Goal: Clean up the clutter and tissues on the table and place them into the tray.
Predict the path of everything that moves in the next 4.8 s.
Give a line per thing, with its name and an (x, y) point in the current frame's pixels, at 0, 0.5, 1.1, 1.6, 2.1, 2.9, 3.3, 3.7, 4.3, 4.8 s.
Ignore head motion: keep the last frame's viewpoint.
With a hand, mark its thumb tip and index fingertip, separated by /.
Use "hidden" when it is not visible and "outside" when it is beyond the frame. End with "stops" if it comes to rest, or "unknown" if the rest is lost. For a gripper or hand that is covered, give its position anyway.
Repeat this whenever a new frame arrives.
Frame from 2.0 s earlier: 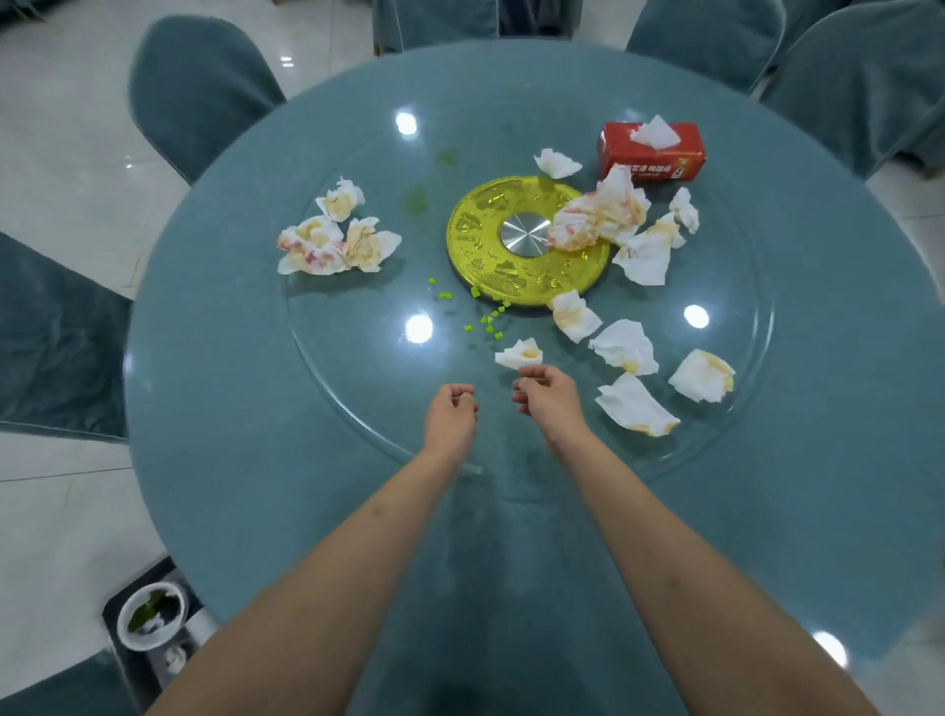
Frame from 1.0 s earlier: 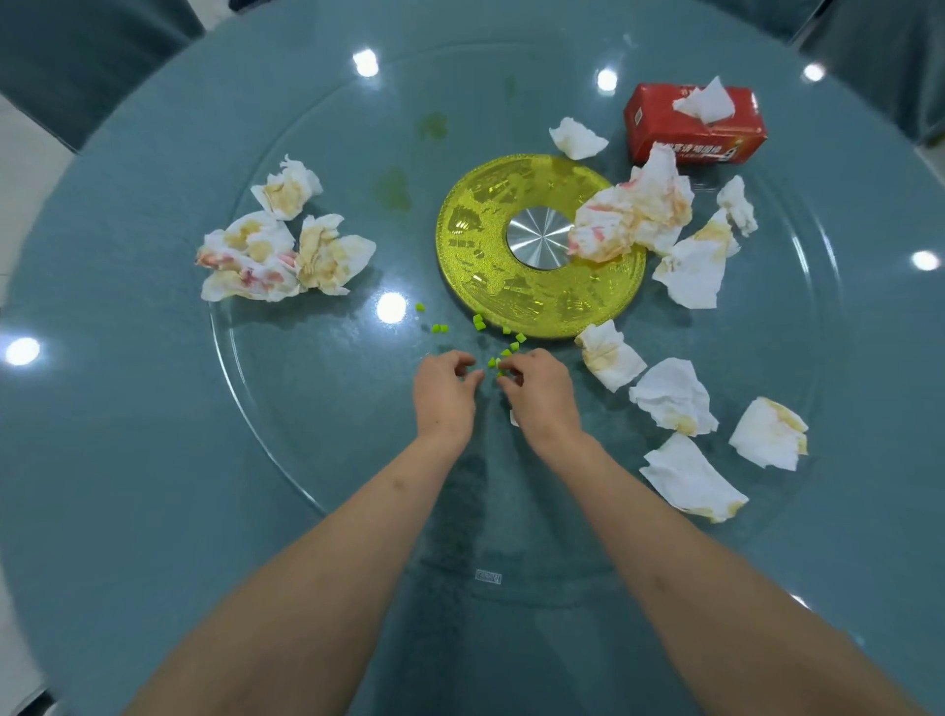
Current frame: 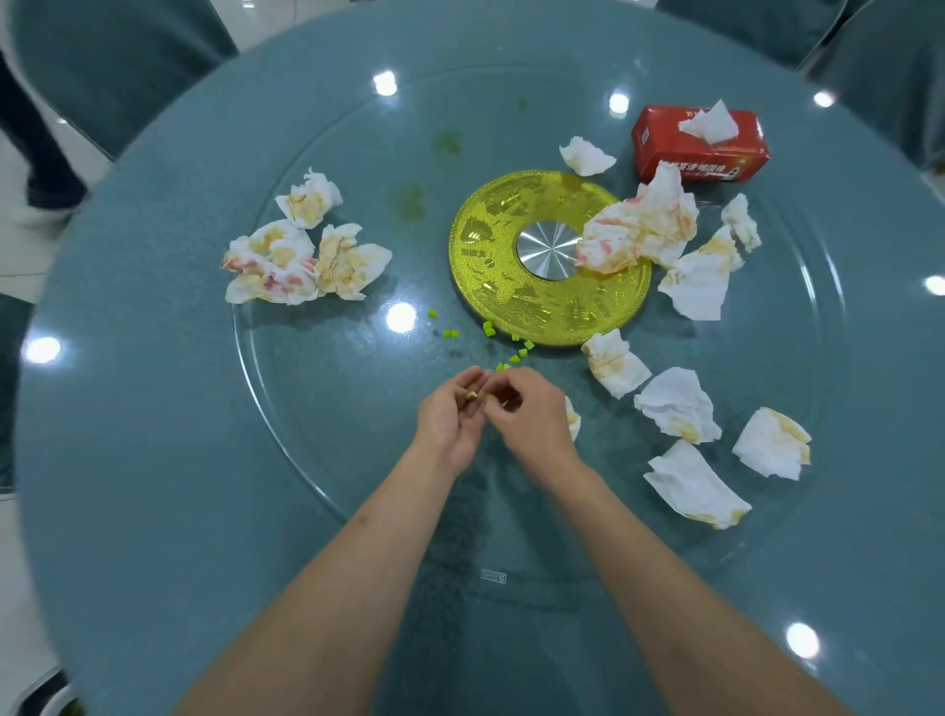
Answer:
small green food bits: (505, 350) (470, 401) (471, 401) (456, 397) (456, 396) (407, 379) (408, 374) (405, 371) (405, 375) (411, 378)
left hand: (468, 395)/(482, 376) (448, 382)/(479, 378) (445, 382)/(478, 376) (432, 379)/(463, 370) (430, 380)/(462, 371) (384, 365)/(414, 352) (382, 360)/(413, 347) (381, 360)/(408, 346) (375, 364)/(407, 349) (380, 367)/(415, 350)
right hand: (491, 403)/(485, 396) (519, 395)/(523, 377) (489, 393)/(484, 386) (498, 370)/(505, 353) (496, 371)/(491, 363) (452, 336)/(448, 328) (449, 331)/(449, 334) (413, 356)/(399, 350) (431, 317)/(429, 320) (423, 374)/(408, 365)

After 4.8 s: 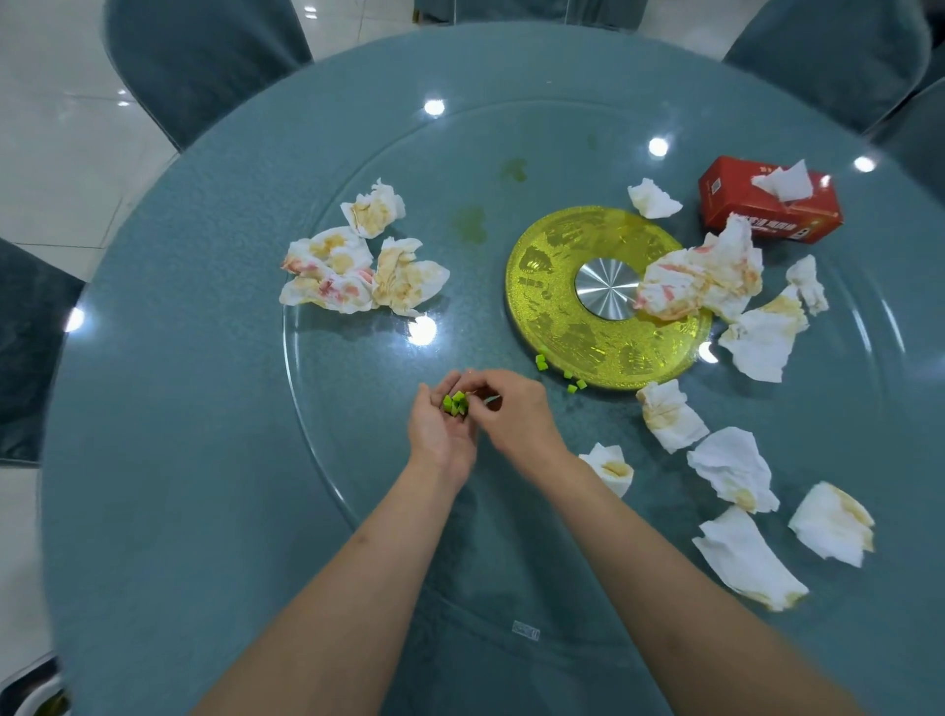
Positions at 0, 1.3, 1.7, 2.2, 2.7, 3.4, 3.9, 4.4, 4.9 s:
small green food bits: (455, 403) (474, 414) (475, 416) (495, 413) (514, 411) (514, 422) (506, 422) (518, 444) (465, 583)
left hand: (428, 389)/(464, 376) (443, 393)/(480, 385) (444, 396)/(483, 388) (468, 392)/(508, 383) (483, 390)/(521, 384) (482, 399)/(522, 392) (476, 400)/(514, 394) (490, 420)/(533, 411) (440, 517)/(479, 509)
right hand: (474, 403)/(461, 393) (534, 373)/(537, 364) (543, 378)/(540, 379) (505, 414)/(498, 405) (573, 386)/(583, 365) (571, 396)/(566, 392) (565, 403)/(565, 396) (526, 450)/(520, 436) (520, 544)/(503, 546)

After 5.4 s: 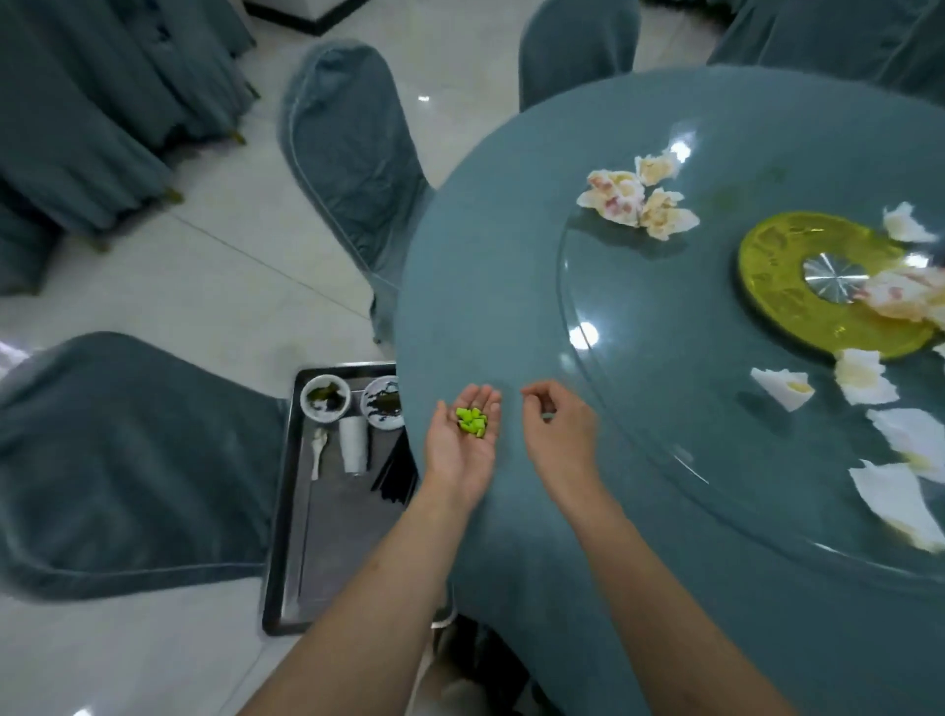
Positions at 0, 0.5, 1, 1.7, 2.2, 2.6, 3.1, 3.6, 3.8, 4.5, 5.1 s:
small green food bits: (471, 421) (324, 531) (310, 545) (317, 521) (322, 515) (322, 515) (322, 515) (322, 515) (322, 515) hidden hidden
crumpled white tissue wad: (898, 502) (898, 502) (898, 502) (898, 502) (898, 502) (898, 502) (898, 502) (898, 502) (898, 502) (898, 502) (860, 484)
left hand: (446, 402)/(482, 391) (304, 517)/(335, 497) (298, 534)/(322, 519) (307, 512)/(315, 502) (302, 516)/(310, 507) (302, 513)/(303, 494) (332, 466)/(344, 443) (567, 447)/(584, 435) (667, 457)/(688, 443) (780, 456)/(791, 447) (782, 385)/(773, 364)
right hand: (532, 400)/(520, 398) (380, 492)/(365, 489) (343, 514)/(331, 510) (344, 510)/(333, 507) (347, 517)/(338, 510) (331, 504)/(325, 496) (380, 461)/(371, 448) (640, 472)/(635, 461) (758, 489)/(752, 474) (897, 517)/(885, 498) (842, 514)/(845, 486)

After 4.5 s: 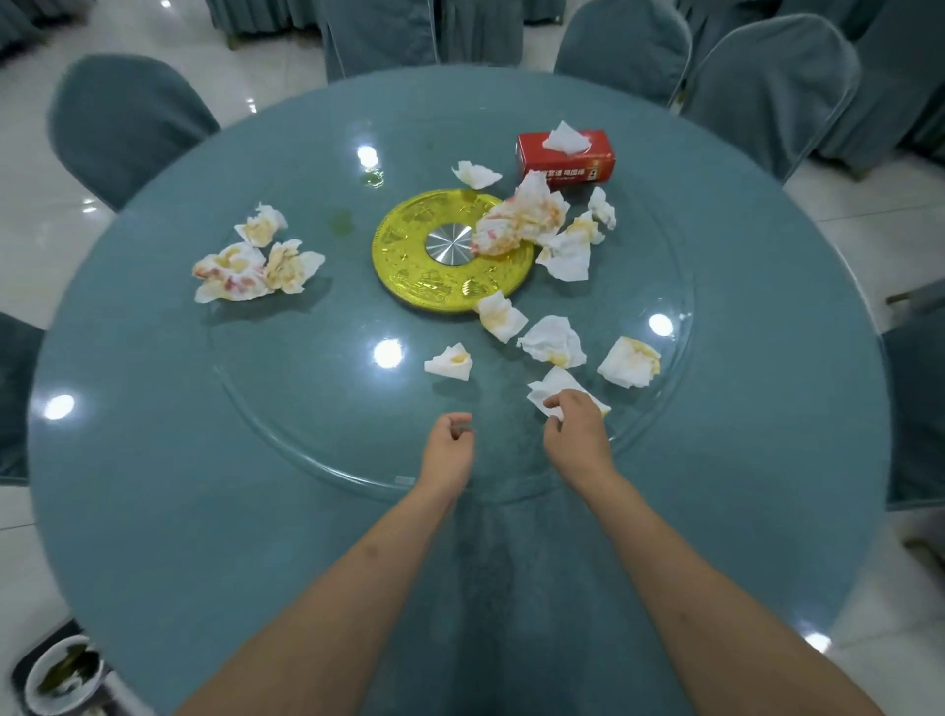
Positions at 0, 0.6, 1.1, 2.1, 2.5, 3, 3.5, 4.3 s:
small yellow-stained tissue: (449, 362) (447, 363) (419, 373) hidden hidden hidden hidden hidden
crumpled white tissue wad: (563, 391) (547, 401) (490, 410) (494, 423) (446, 373) (420, 378) (401, 316) (452, 331)
crumpled white tissue with yellow spot: (552, 341) (552, 341) (552, 341) (455, 373) (430, 381) hidden hidden hidden
left hand: (464, 433)/(469, 418) (446, 366)/(435, 350) (414, 374)/(410, 386) (446, 387)/(442, 371) (431, 387)/(417, 361) (406, 386)/(396, 366) (399, 384)/(383, 363) (384, 382)/(382, 361)
right hand: (559, 420)/(549, 409) (547, 430)/(539, 407) (491, 422)/(491, 426) (499, 444)/(491, 432) (460, 373)/(458, 365) (431, 390)/(434, 377) (410, 333)/(409, 308) (456, 347)/(457, 320)

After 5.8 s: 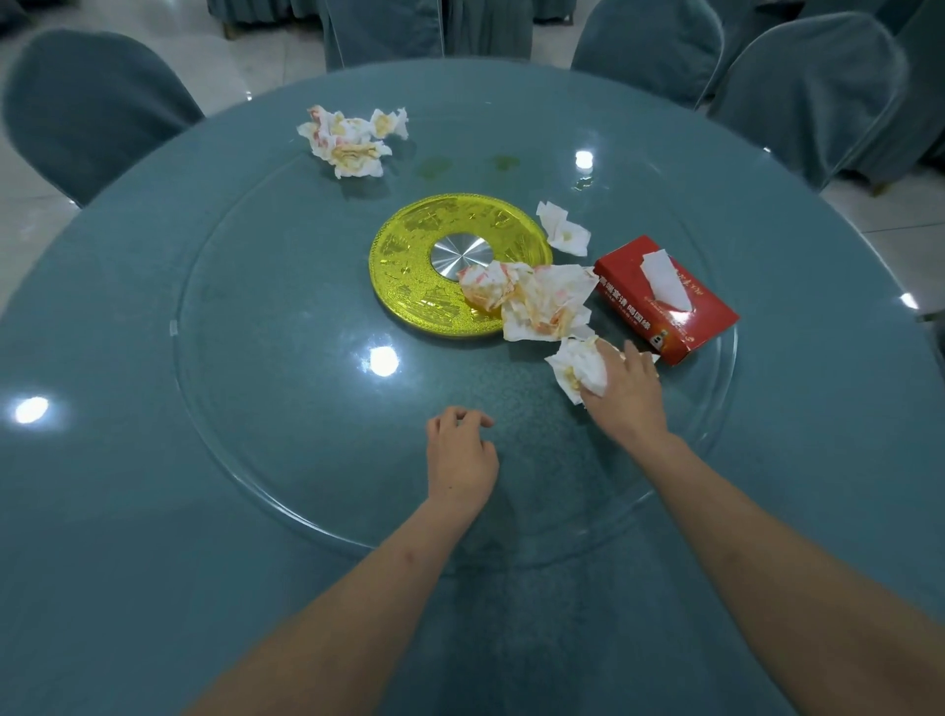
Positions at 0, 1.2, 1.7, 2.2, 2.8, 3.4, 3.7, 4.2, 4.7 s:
crumpled white tissue wad: (582, 366) (484, 464) (436, 518) outside outside outside outside outside outside
left hand: (473, 438)/(487, 421) (416, 503)/(414, 460) (317, 608)/(327, 566) outside outside outside outside outside outside
right hand: (581, 388)/(602, 346) (508, 474)/(499, 431) (471, 515)/(462, 481) outside/(210, 678) outside outside outside outside outside

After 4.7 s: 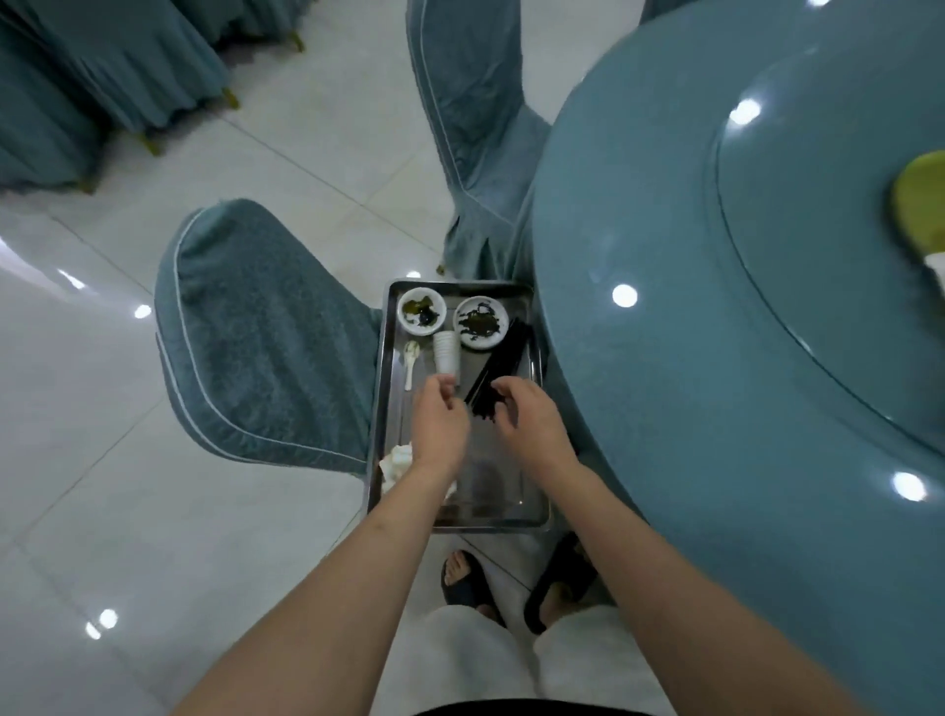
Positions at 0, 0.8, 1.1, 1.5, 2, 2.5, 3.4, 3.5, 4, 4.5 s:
large red-and-yellow-stained tissue: (936, 270) (936, 270) (936, 270) (936, 270) outside (934, 277) outside outside outside outside
left hand: (451, 398)/(458, 381) (809, 364)/(830, 350) (909, 369)/(923, 361) (935, 320)/outside (926, 265)/(935, 259) (914, 260)/(924, 253) outside/(942, 266) outside/(937, 261) (927, 271)/(921, 253) outside
right hand: (501, 406)/(495, 384) (925, 395)/(924, 370) outside outside outside outside outside outside outside outside

